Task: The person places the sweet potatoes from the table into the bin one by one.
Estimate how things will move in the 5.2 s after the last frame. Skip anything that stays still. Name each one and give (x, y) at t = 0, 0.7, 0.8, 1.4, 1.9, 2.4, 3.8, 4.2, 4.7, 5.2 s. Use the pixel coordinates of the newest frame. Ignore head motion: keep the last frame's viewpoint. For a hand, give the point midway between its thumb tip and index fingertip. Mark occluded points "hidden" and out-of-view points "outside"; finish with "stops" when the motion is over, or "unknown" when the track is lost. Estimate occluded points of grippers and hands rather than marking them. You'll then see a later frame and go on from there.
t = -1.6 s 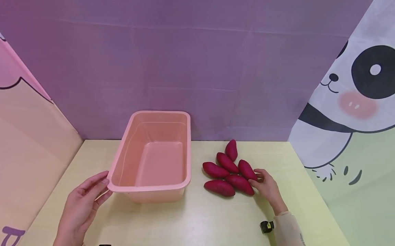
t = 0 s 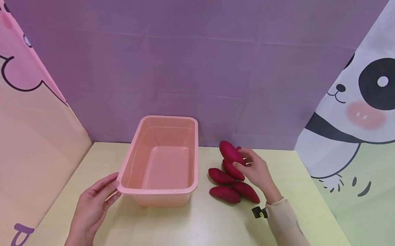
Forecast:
purple-red sweet potato: (231, 153) (185, 129) (178, 127) (158, 138) (160, 162) (173, 180) stops
right hand: (229, 156) (185, 131) (178, 130) (155, 143) (154, 156) (154, 147) (222, 165) (241, 179) (244, 187) (245, 190)

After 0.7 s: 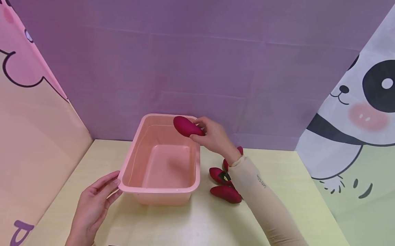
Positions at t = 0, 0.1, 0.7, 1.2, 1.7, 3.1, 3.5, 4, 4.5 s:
purple-red sweet potato: (188, 128) (181, 126) (160, 137) (162, 161) (175, 179) stops
right hand: (187, 130) (180, 129) (157, 141) (155, 154) (156, 146) (224, 165) (242, 179) (245, 187) (245, 190)

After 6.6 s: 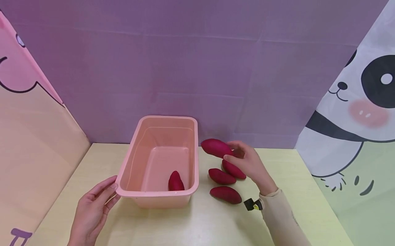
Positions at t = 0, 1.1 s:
purple-red sweet potato: (217, 148) (153, 148)
right hand: (219, 149) (153, 148)

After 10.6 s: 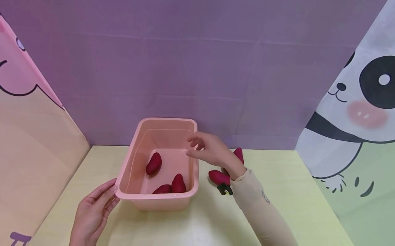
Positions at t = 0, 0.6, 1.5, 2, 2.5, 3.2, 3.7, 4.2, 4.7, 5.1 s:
purple-red sweet potato: (219, 178) (219, 178) (222, 179) (221, 178) (221, 179) (223, 178) (222, 169) (218, 156) (197, 138) (166, 125)
right hand: (182, 147) (217, 161) (220, 179) (219, 180) (219, 180) (221, 177) (220, 170) (218, 157) (199, 138) (170, 125)

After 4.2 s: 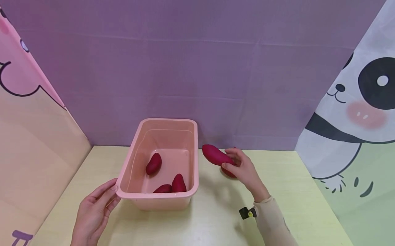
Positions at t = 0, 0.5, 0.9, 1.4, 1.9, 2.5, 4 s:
purple-red sweet potato: (217, 156) (198, 138) (167, 125) (161, 138) (169, 161) (156, 182) (156, 182)
right hand: (217, 157) (200, 139) (171, 126) (159, 138) (161, 155) (160, 148) (192, 146)

